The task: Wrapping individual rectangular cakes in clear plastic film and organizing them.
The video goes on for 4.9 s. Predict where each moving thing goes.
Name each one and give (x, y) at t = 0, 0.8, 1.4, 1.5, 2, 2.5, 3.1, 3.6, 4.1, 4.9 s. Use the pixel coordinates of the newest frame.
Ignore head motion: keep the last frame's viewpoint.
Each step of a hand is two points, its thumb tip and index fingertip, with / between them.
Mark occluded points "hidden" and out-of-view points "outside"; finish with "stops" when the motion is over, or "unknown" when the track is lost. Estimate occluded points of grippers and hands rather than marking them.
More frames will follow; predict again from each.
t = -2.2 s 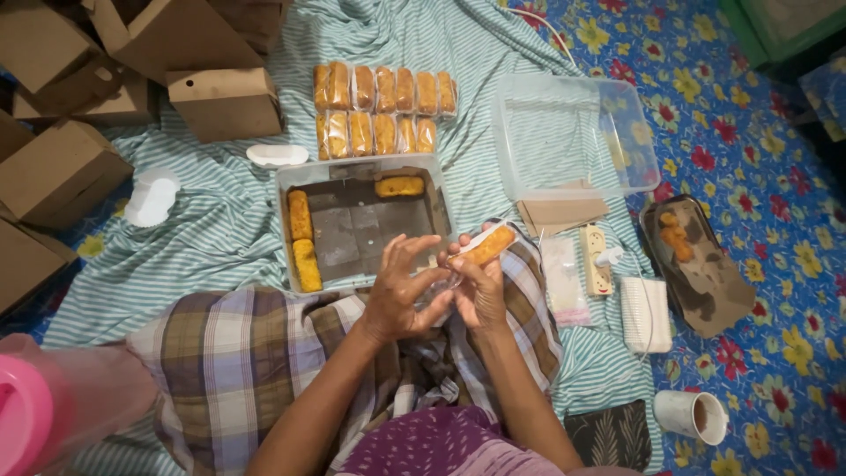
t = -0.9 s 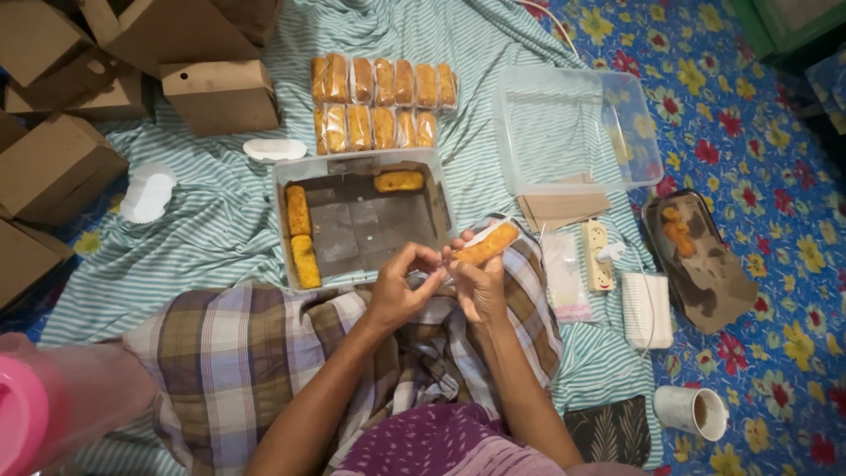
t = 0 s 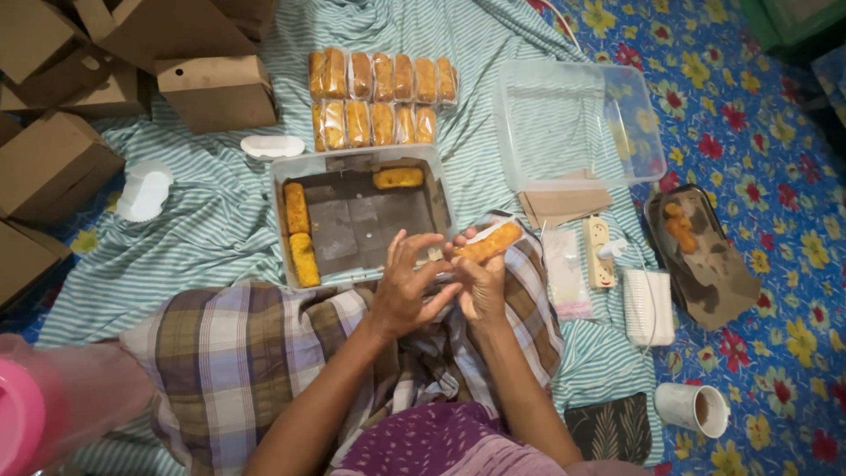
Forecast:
golden rectangular cake in clear plastic wrap: (490, 243) (484, 244) (487, 243) (486, 245) (485, 244) (485, 243) (480, 244) (480, 245) (477, 251) (471, 251)
left hand: (459, 285)/(450, 271) (446, 270)/(436, 271) (452, 277)/(445, 267) (453, 281)/(448, 266) (456, 281)/(448, 272) (454, 281)/(450, 271) (445, 268)/(440, 268) (447, 275)/(442, 268) (442, 280)/(447, 273) (450, 275)/(442, 272)
right hand: (448, 266)/(486, 228) (458, 268)/(470, 229) (448, 267)/(475, 230) (449, 269)/(482, 225) (469, 260)/(483, 229) (468, 258)/(475, 233) (454, 270)/(475, 237) (463, 258)/(469, 232) (487, 239)/(470, 225) (474, 239)/(457, 232)

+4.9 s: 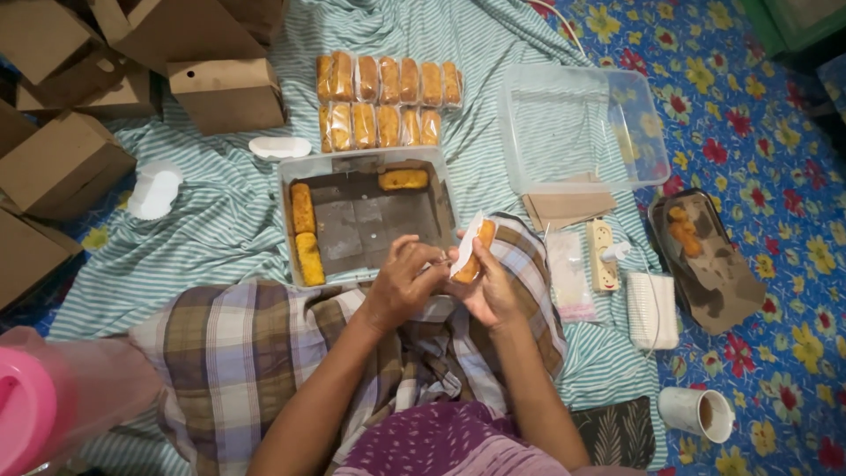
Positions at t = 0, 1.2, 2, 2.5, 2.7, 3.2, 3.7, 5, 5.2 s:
golden rectangular cake in clear plastic wrap: (475, 251) (465, 254) (450, 250) (434, 233) (436, 236) (448, 245) (455, 252) (424, 281) (427, 278)
left hand: (453, 274)/(445, 272) (452, 285)/(451, 275) (452, 281)/(443, 267) (442, 266)/(435, 256) (442, 269)/(435, 261) (448, 282)/(441, 265) (450, 292)/(446, 280) (421, 255)/(427, 246) (417, 249)/(416, 250)
right hand: (478, 240)/(460, 232) (463, 252)/(453, 236) (478, 252)/(441, 255) (456, 268)/(457, 255) (454, 264)/(455, 250) (452, 260)/(439, 252) (447, 262)/(439, 260) (425, 302)/(419, 296) (430, 305)/(419, 282)

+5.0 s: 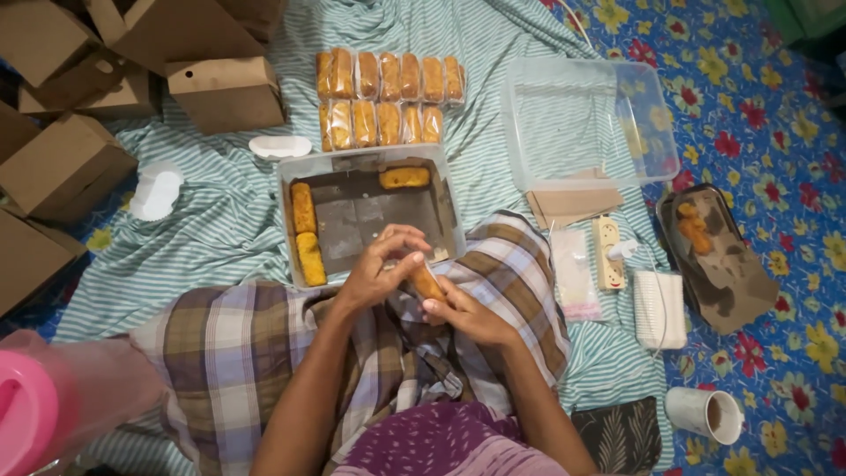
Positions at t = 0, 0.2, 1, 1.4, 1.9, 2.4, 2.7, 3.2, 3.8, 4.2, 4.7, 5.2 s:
golden rectangular cake in clear plastic wrap: (424, 282) (428, 279) (437, 275) (436, 276) (437, 278) (438, 278) (439, 281) (433, 287) (428, 298) (428, 297) (429, 296) (439, 279)
left hand: (421, 256)/(428, 247) (417, 250)/(416, 250) (421, 268)/(423, 252) (424, 270)/(424, 250) (423, 272)/(427, 252) (418, 266)/(422, 254) (418, 262)/(420, 259) (405, 251)/(412, 240) (413, 273)/(418, 267) (406, 260)/(410, 250) (413, 265)/(414, 261) (411, 259)/(416, 247)
right hand: (425, 303)/(420, 296) (431, 306)/(420, 282) (434, 302)/(426, 274) (433, 302)/(425, 271) (432, 303)/(423, 275) (430, 312)/(422, 277) (431, 322)/(422, 277) (428, 328)/(421, 279) (433, 336)/(416, 288) (434, 335)/(416, 289) (432, 335)/(415, 295) (431, 320)/(427, 291)

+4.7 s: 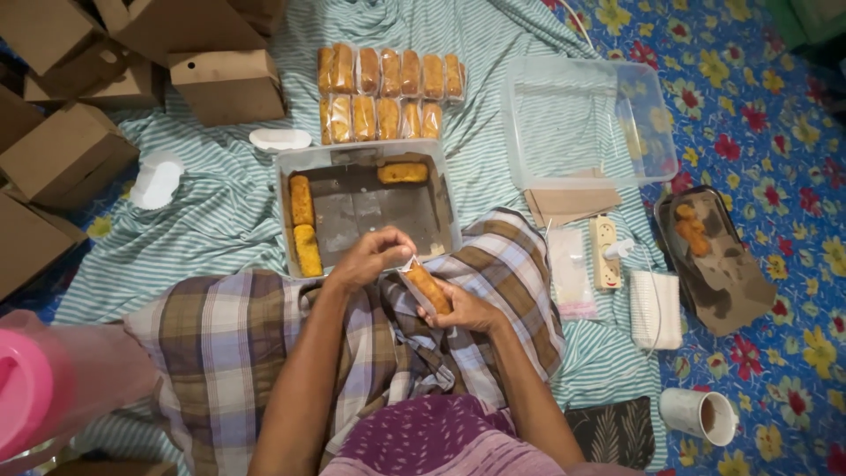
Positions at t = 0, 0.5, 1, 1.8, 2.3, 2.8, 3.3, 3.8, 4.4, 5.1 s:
golden rectangular cake in clear plastic wrap: (426, 287) (436, 270) (436, 270) (435, 270) (434, 269) (452, 240) (451, 227) (435, 226) stops
left hand: (410, 255)/(412, 252) (408, 249)/(414, 237) (414, 249)/(413, 246) (417, 253)/(416, 246) (414, 248)/(414, 242) (400, 226)/(400, 218) (426, 256)/(428, 248) (428, 260)/(425, 243) stops
right hand: (429, 326)/(412, 286) (427, 310)/(424, 282) (425, 310)/(424, 282) (427, 311)/(423, 284) (427, 310)/(425, 282) (453, 244)/(436, 235) (450, 230)/(431, 224) (453, 224)/(422, 217) (450, 248)/(455, 224) (435, 249)/(444, 228)

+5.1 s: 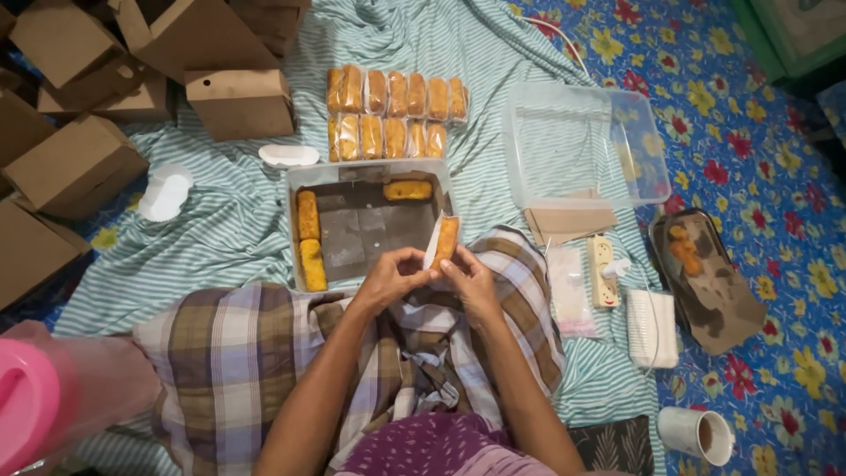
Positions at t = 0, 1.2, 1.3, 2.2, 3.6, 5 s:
golden rectangular cake in clear plastic wrap: (444, 243) (445, 243) (444, 243) (471, 149) (444, 146) (441, 149)
left hand: (434, 278)/(429, 263) (437, 277)/(430, 256) (437, 275)/(426, 253) (435, 263)/(428, 242) (437, 266)/(433, 250) (437, 269)/(434, 254)
right hand: (444, 265)/(452, 244) (443, 263)/(448, 241) (443, 263)/(448, 241) (471, 163)/(474, 147) (426, 156)/(429, 148) (428, 156)/(430, 148)

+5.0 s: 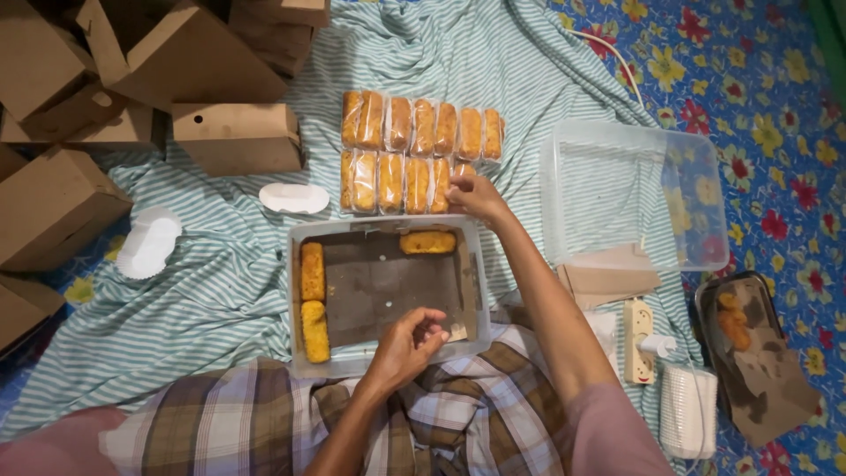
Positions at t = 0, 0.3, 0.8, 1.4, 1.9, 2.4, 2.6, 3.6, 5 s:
left hand: (445, 339)/(444, 320) (444, 339)/(443, 320) (442, 334)/(441, 314) (417, 295)/(386, 259) (340, 297)/(411, 277) (308, 289)/(359, 263) (328, 286)/(390, 271) (406, 322)/(401, 300) (317, 275)/(319, 279)
right hand: (447, 192)/(450, 179) (446, 193)/(450, 181) (447, 194)/(449, 179) (443, 275)/(471, 238) (381, 277)/(375, 245) (359, 324)/(363, 292) (362, 305)/(364, 272) (460, 288)/(475, 261) (454, 292)/(473, 268)

